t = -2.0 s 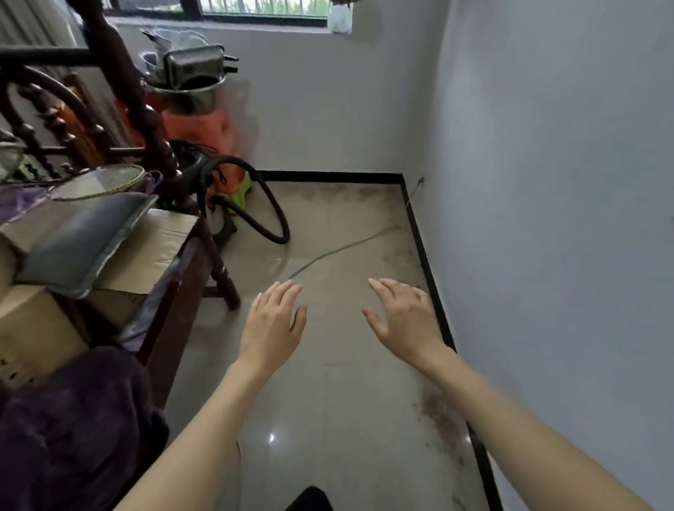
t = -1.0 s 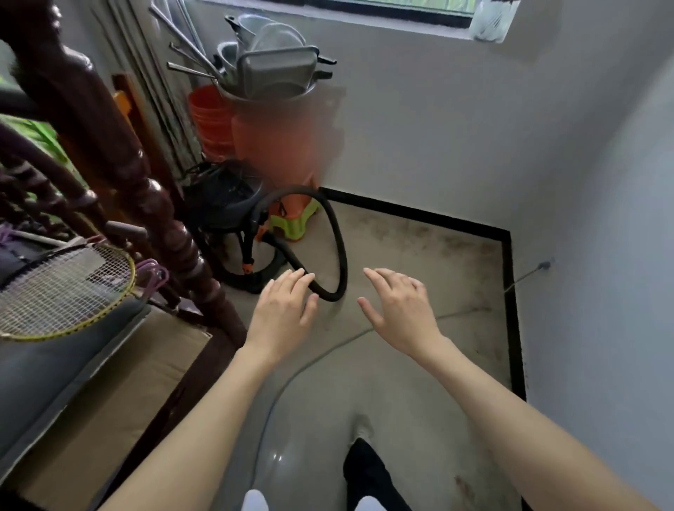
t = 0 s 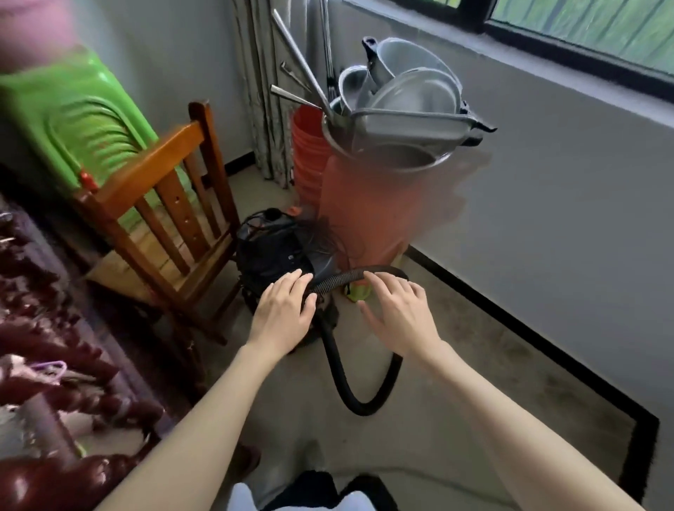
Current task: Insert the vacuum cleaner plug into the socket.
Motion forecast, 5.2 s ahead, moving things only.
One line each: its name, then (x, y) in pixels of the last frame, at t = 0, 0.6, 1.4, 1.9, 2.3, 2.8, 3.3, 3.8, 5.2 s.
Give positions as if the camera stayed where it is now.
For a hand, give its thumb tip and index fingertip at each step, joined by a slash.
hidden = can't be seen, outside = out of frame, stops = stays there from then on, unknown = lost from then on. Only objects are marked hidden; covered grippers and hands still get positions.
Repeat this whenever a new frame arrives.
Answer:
gray canister vacuum cleaner: (282, 263) (282, 263) (282, 263) (282, 263) (282, 263) (313, 293) (313, 295) (320, 300) (391, 405)
black power cord with plug: hidden (322, 219) (322, 219) (322, 219) (322, 219) (322, 219) (346, 241) (350, 247) (445, 347)
black vacuum hose with orange-trimmed handle: (392, 363) (392, 363) (392, 363) (392, 363) (392, 363) (392, 363) (408, 289) (411, 291) (480, 470)
left hand: (311, 293)/(307, 270) (286, 248)/(279, 234) (277, 255)/(269, 232) (281, 253)/(272, 242) (294, 267)/(286, 258) (306, 277)/(296, 266) (305, 279)/(295, 264) (308, 283)/(301, 266) (390, 406)/(377, 375)
right hand: (361, 301)/(367, 270) (319, 247)/(319, 231) (284, 251)/(291, 225) (290, 256)/(297, 232) (304, 270)/(309, 247) (322, 269)/(322, 272) (314, 251)/(308, 274) (317, 257)/(314, 277) (399, 367)/(407, 390)

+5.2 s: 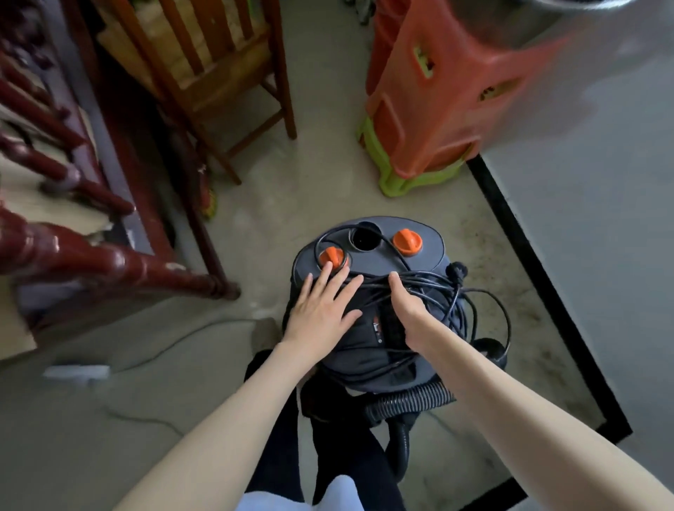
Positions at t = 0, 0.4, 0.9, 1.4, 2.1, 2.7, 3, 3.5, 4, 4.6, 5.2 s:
gray canister vacuum cleaner: (369, 306) (321, 352) (230, 418) (154, 486) (143, 468) (125, 464) (111, 482) (116, 472) (153, 431) stops
black power cord with plug: (456, 274) (385, 323) (236, 409) (106, 498) (112, 506) outside outside outside outside stops
black vacuum hose with orange-trimmed handle: (427, 395) (419, 414) (368, 424) (305, 476) (313, 443) (283, 484) outside outside (286, 496) stops
left hand: (357, 306)/(358, 269) (286, 385)/(279, 341) (150, 487)/(137, 447) outside outside/(53, 500) outside/(43, 481) outside/(32, 489) (31, 494)/(55, 469) (28, 493)/(43, 457) (24, 499)/(41, 458) (34, 508)/(53, 444)
right hand: (388, 272)/(387, 299) (319, 333)/(332, 353) (192, 414)/(220, 426) (98, 494)/(131, 505) (96, 486)/(131, 494) (76, 483)/(99, 485) outside/(70, 510) outside outside/(111, 487) (65, 507)/(124, 469) (87, 501)/(131, 506)

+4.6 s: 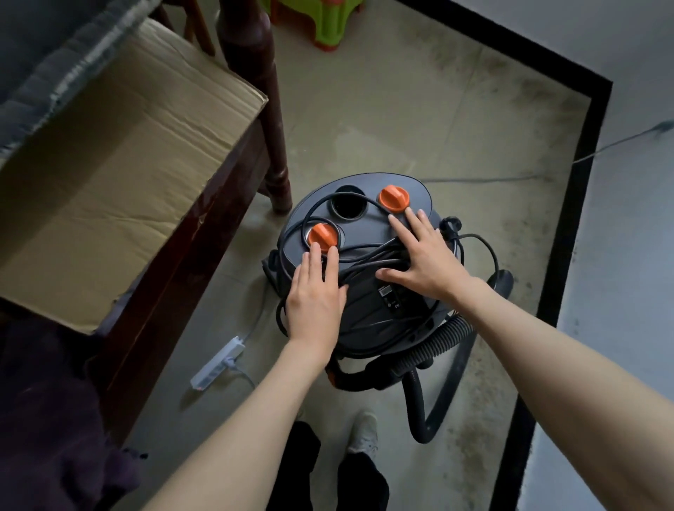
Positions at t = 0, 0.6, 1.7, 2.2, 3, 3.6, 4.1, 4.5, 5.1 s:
black power cord with plug: (450, 228) (450, 228) (450, 228) (474, 146) (485, 150) outside hidden hidden hidden
left hand: (345, 280)/(329, 240) (359, 279)/(331, 216) (375, 270)/(334, 208) (378, 269)/(332, 208) (367, 240)/(355, 225) (383, 308)/(377, 279) (357, 510)/(373, 445) outside outside
right hand: (375, 271)/(391, 212) (387, 254)/(428, 211) (399, 231)/(408, 186) (403, 231)/(431, 187) (407, 217)/(432, 170) (464, 270)/(484, 267) (488, 462)/(479, 463) outside outside

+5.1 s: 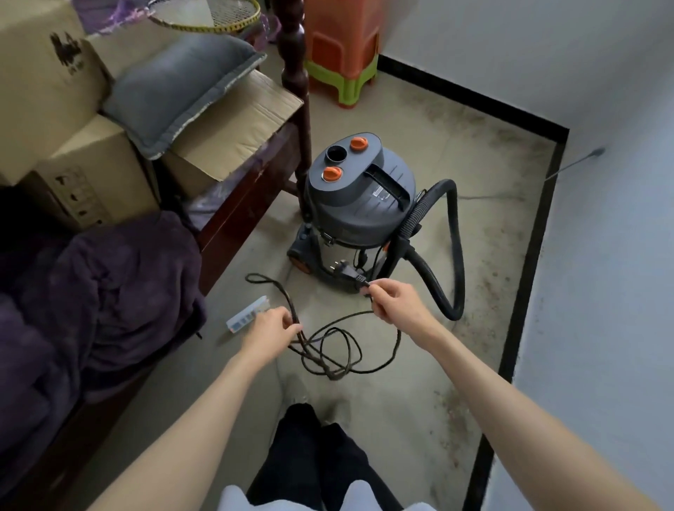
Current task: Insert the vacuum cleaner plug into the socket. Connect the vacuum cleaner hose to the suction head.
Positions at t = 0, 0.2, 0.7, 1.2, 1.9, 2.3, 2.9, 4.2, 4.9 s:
black power cord with plug: (350, 273) (349, 282) (294, 301) (266, 316) (264, 321) (265, 329) (264, 326) (257, 331) (250, 333)
white power strip: (247, 314) (247, 314) (247, 314) (247, 314) (252, 313) (265, 322) (263, 322) (262, 323) (258, 326)
left hand: (297, 324)/(291, 328) (311, 333)/(311, 334) (297, 309)/(302, 279) (264, 328)/(263, 310) (238, 323)/(234, 315) (255, 328)/(253, 326) (255, 323)/(254, 327) (248, 330)/(250, 328) (277, 276)/(276, 243)
right hand: (370, 285)/(358, 292) (361, 290)/(352, 307) (307, 303)/(306, 312) (270, 314)/(271, 309) (267, 319)/(269, 315) (267, 326)/(267, 320) (271, 326)/(269, 322) (264, 330)/(263, 321) (299, 278)/(312, 245)

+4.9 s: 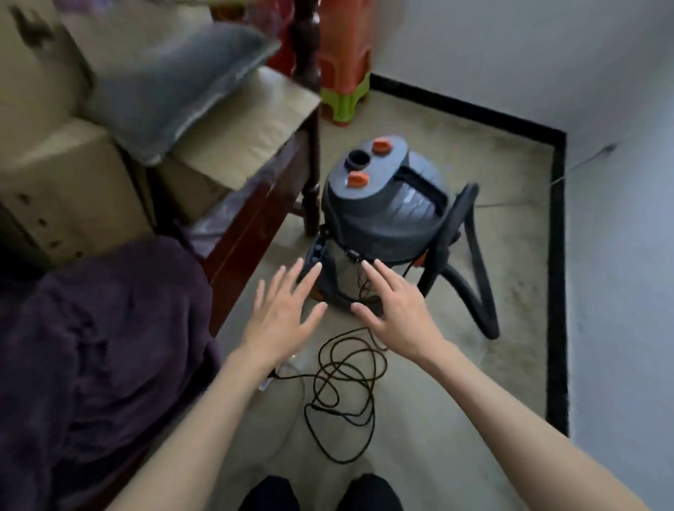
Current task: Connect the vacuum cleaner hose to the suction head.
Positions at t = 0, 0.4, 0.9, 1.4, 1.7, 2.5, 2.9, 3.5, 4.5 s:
black vacuum hose with orange-trimmed handle: (465, 200) (465, 200) (465, 200) (465, 200) (465, 200) (463, 213) (488, 214) (507, 131) (528, 115)
left hand: (322, 300)/(316, 257) (437, 240)/(415, 163) (486, 197)/(467, 132) (500, 174)/(470, 147) (460, 195)/(437, 175) (431, 205)/(427, 184) (444, 193)/(430, 182) (576, 4)/(566, 25) outside
right hand: (352, 301)/(364, 256) (523, 239)/(540, 156) (583, 192)/(601, 124) (579, 134)/(568, 100) (521, 168)/(505, 147) (464, 199)/(463, 196) (504, 191)/(503, 187) (614, 54)/(616, 45) outside

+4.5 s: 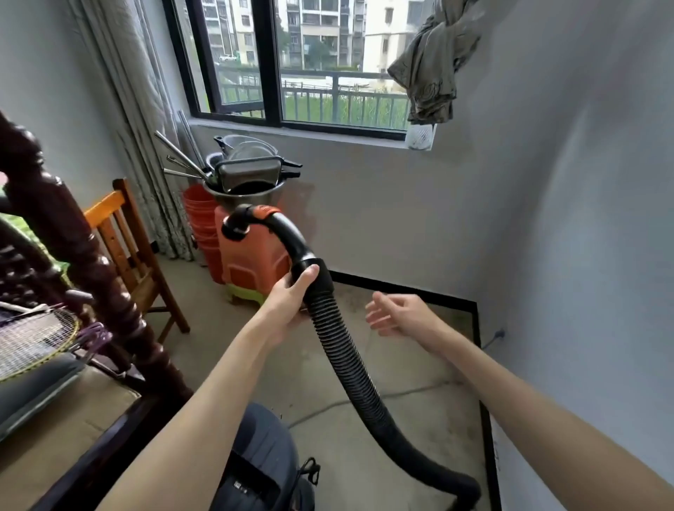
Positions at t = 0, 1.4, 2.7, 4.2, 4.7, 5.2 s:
black vacuum hose with orange-trimmed handle: (353, 374) (276, 371) (289, 437) (294, 264) (338, 276) (342, 261)
left hand: (318, 266)/(321, 272) (276, 368)/(268, 341) (224, 407)/(212, 420) (300, 255)/(290, 233) (372, 263)/(360, 244) (382, 242)/(371, 226)
right hand: (373, 294)/(367, 314) (264, 267)/(257, 282) (256, 336)/(252, 346) (336, 191)/(319, 204) (393, 214)/(387, 225) (398, 199)/(391, 210)

